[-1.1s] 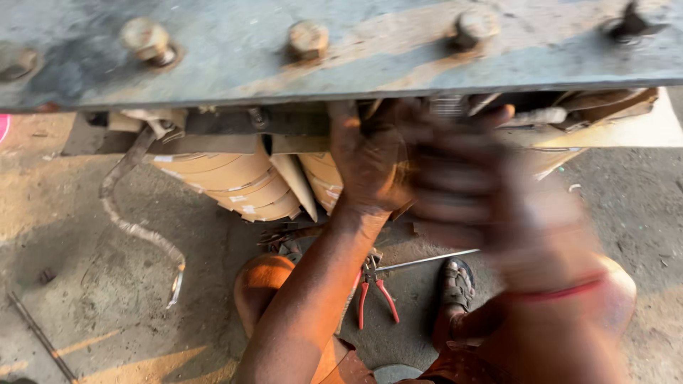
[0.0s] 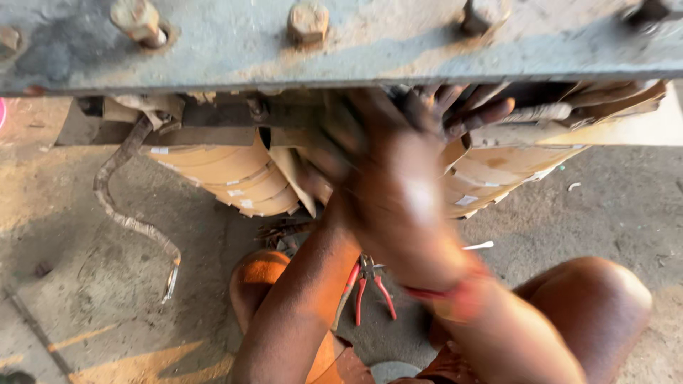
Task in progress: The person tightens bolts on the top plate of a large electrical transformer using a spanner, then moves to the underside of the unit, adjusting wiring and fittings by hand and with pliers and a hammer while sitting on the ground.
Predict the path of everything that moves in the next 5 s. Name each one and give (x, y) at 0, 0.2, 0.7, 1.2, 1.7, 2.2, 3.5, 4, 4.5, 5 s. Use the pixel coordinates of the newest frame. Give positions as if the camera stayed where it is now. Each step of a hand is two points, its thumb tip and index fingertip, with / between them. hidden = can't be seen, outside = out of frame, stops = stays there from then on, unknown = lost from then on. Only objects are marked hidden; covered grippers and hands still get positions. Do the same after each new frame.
silver steel spanner: (393, 94) (511, 96) (510, 91) (471, 97) (439, 98) hidden (404, 99) (482, 108) (375, 89) (421, 116)
left hand: (319, 106)/(386, 73) (341, 88)/(427, 74) (344, 92)/(434, 58) (334, 99)/(417, 77) (356, 92)/(417, 60) (406, 91)/(346, 80) (327, 108)/(403, 89) (357, 87)/(432, 69) (309, 119)/(364, 102) (379, 124)/(411, 107)
right hand: (423, 105)/(390, 96) (520, 118)/(491, 135) (520, 119)/(495, 134) (471, 114)/(444, 131) (469, 125)/(441, 121) (433, 120)/(387, 116) (372, 82)/(358, 80) (479, 125)/(465, 144) (367, 66)/(348, 83) (408, 129)/(386, 142)

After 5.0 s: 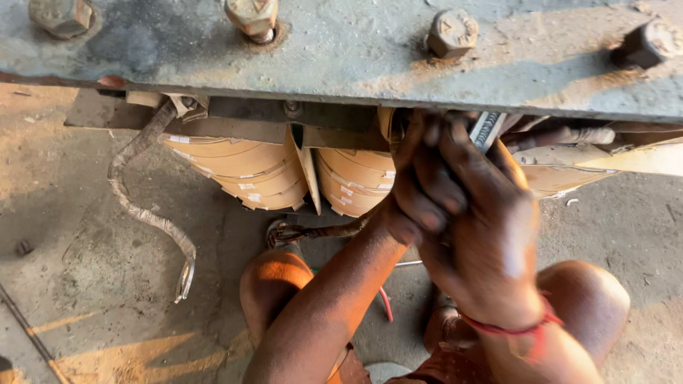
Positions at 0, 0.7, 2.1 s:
silver steel spanner: (486, 130) (348, 92) (384, 232)
left hand: (411, 128)/(447, 113) (534, 107)/(545, 72) (398, 156)/(413, 176)
right hand: (467, 142)/(442, 154) (390, 45)/(357, 66) outside

